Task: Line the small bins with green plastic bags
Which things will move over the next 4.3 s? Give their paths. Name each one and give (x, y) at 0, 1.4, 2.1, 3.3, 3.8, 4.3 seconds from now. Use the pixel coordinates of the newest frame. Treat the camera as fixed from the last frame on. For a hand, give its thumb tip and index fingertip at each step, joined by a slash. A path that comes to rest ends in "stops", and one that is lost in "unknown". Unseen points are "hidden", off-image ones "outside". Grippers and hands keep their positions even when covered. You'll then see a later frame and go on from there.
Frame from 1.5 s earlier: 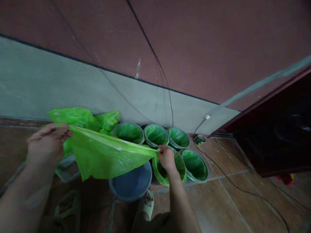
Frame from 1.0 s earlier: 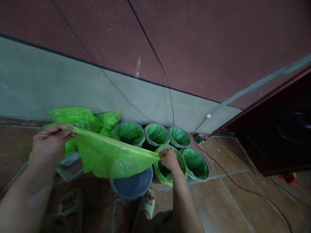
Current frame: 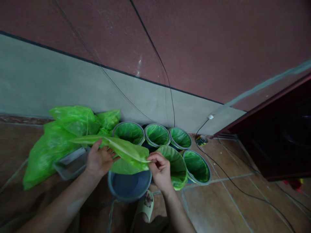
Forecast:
green plastic bag: (124, 154) (116, 159) (111, 161) (109, 141) (112, 137) (113, 134)
left hand: (103, 140)/(113, 143) (99, 141)/(97, 137) (96, 145)/(93, 138) (77, 138)/(75, 137) unknown
right hand: (150, 163)/(146, 164) (148, 149)/(147, 150) (144, 150)/(141, 155) (161, 145)/(165, 147) (154, 150)/(156, 143) (157, 152)/(156, 147)

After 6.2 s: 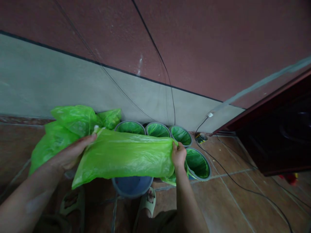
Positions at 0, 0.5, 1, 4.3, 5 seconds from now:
green plastic bag: (126, 155) (128, 150) (125, 147) (131, 173) (125, 177)
left hand: (104, 137)/(105, 142) (100, 148)/(98, 145) (94, 146)/(93, 143) (116, 177)/(112, 176) (126, 198)/(128, 197)
right hand: (174, 141)/(172, 145) (168, 146)/(163, 144) (162, 152)/(161, 150) (163, 173)/(162, 170) (142, 166)/(142, 168)

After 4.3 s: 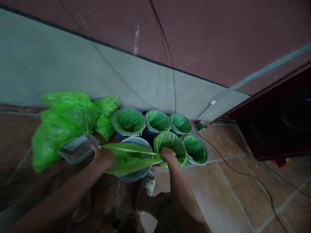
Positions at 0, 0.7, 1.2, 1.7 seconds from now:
green plastic bag: (130, 159) (125, 162) (113, 166) (110, 168)
small blue-grey bin: (135, 159) (135, 159) (117, 181) (96, 183)
left hand: (115, 163)/(111, 162) (126, 181)/(129, 179) unknown
right hand: (161, 158)/(161, 156) (141, 152)/(141, 154) (143, 151)/(143, 154) (131, 154)/(132, 147)

